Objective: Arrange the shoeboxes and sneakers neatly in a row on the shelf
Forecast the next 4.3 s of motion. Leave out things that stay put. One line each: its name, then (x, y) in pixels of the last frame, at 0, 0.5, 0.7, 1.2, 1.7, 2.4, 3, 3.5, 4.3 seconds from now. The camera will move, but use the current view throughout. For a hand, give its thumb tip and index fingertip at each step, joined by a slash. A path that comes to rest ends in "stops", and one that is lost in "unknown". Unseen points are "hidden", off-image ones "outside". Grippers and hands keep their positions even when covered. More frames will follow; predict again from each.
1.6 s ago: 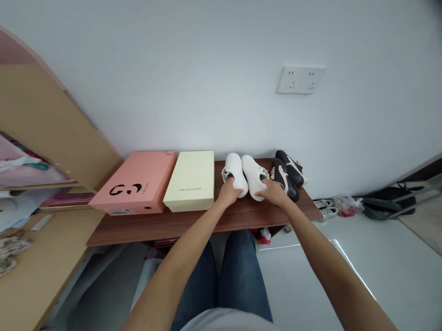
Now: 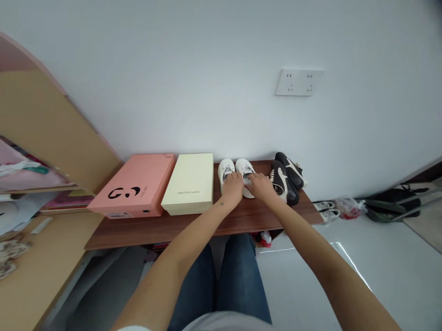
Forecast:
black sneaker with cream stripe: (283, 183) (281, 182) (282, 183) (271, 176) stops
left hand: (239, 184)/(238, 178) (273, 202)/(272, 192) (285, 208)/(281, 197) (287, 197)/(283, 194) (283, 190)/(281, 187) (280, 187)/(280, 182) (200, 231)/(207, 230) (180, 214)/(169, 211) (195, 210)/(195, 196)
right hand: (246, 187)/(250, 182) (286, 176)/(287, 174) (297, 182)/(301, 177) (294, 189)/(295, 183) (291, 190)/(290, 182) (290, 186)/(288, 177) (240, 220)/(238, 213) (209, 197)/(215, 192) (220, 224)/(218, 223)

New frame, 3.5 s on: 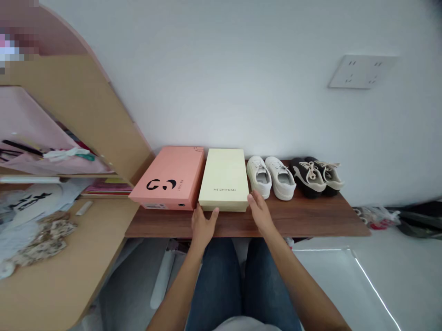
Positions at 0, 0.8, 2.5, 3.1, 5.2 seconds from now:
pink shoebox: (169, 177) (169, 177) (162, 174) (178, 173) (178, 175)
black sneaker with cream stripe: (308, 177) (308, 177) (308, 177) (308, 177) (317, 181)
left hand: (216, 210)/(203, 206) (236, 209)/(242, 195) (162, 189)/(122, 174) (192, 210)/(197, 198) (323, 197)/(312, 187)
right hand: (250, 196)/(251, 190) (262, 226)/(256, 223) (194, 213)/(194, 211) (284, 230)/(274, 229) (344, 181)/(342, 184)

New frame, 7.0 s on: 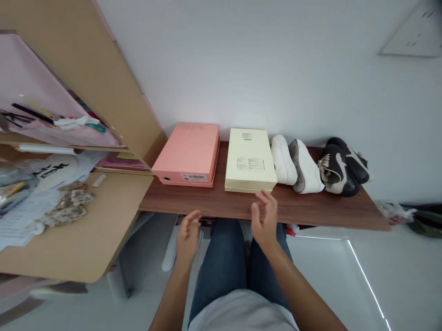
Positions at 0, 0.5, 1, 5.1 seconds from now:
left hand: (195, 217)/(196, 211) (147, 162)/(147, 164) unknown
right hand: (257, 206)/(257, 194) (198, 163)/(208, 150) (202, 152)/(216, 153) (191, 154)/(205, 138)

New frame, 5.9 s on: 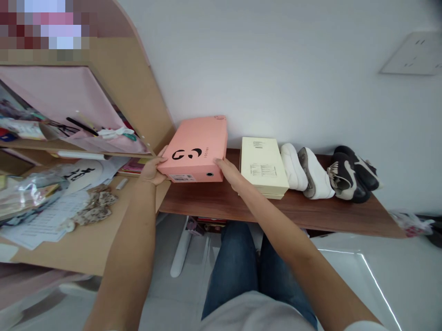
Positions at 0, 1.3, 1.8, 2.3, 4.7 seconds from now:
pink shoebox: (195, 150) (199, 161) stops
left hand: (169, 161)/(171, 147) (176, 159)/(171, 151) (238, 156)/(235, 147) (241, 166)/(243, 167) unknown
right hand: (214, 162)/(214, 158) (219, 166)/(222, 160) (277, 150)/(273, 147) (278, 164)/(276, 161) (274, 162)/(269, 154)

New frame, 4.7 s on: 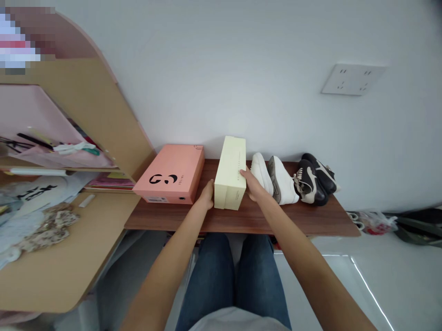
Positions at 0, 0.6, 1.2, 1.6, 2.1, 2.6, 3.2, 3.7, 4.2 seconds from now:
pale yellow shoebox: (231, 173) (231, 173) (225, 171) (224, 175) stops
right hand: (239, 171)/(237, 164) (252, 176)/(251, 167) (244, 174)/(238, 175) (242, 182)/(237, 179) (240, 185)/(235, 183) (243, 183)/(242, 176) (291, 191)/(292, 184) (283, 192)/(285, 189) (286, 191)/(288, 178)

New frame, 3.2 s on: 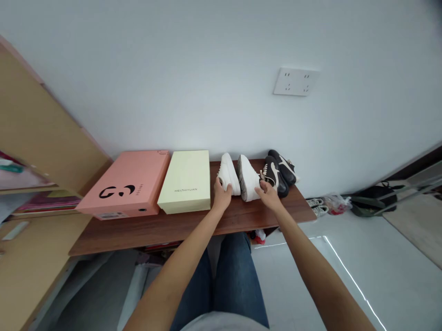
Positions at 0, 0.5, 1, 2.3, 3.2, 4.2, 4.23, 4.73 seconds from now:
white sneaker: (249, 178) (248, 177) (251, 173) (242, 175) stops
black sneaker with cream stripe: (274, 177) (274, 177) (274, 177) (274, 177) (274, 177) (266, 173) (266, 174) (262, 167)
left hand: (228, 185)/(218, 177) (234, 185)/(229, 183) (236, 183)/(233, 172) (230, 191)/(234, 183) (243, 185)/(245, 177) (281, 194)/(275, 191) (281, 193)/(275, 190) (275, 188)/(273, 182)
right hand: (255, 188)/(258, 181) (249, 190)/(252, 187) (251, 189)/(254, 176) (242, 192)/(241, 184) (251, 178)/(250, 174) (285, 180)/(287, 176) (285, 180)/(286, 176) (283, 184)/(284, 178)

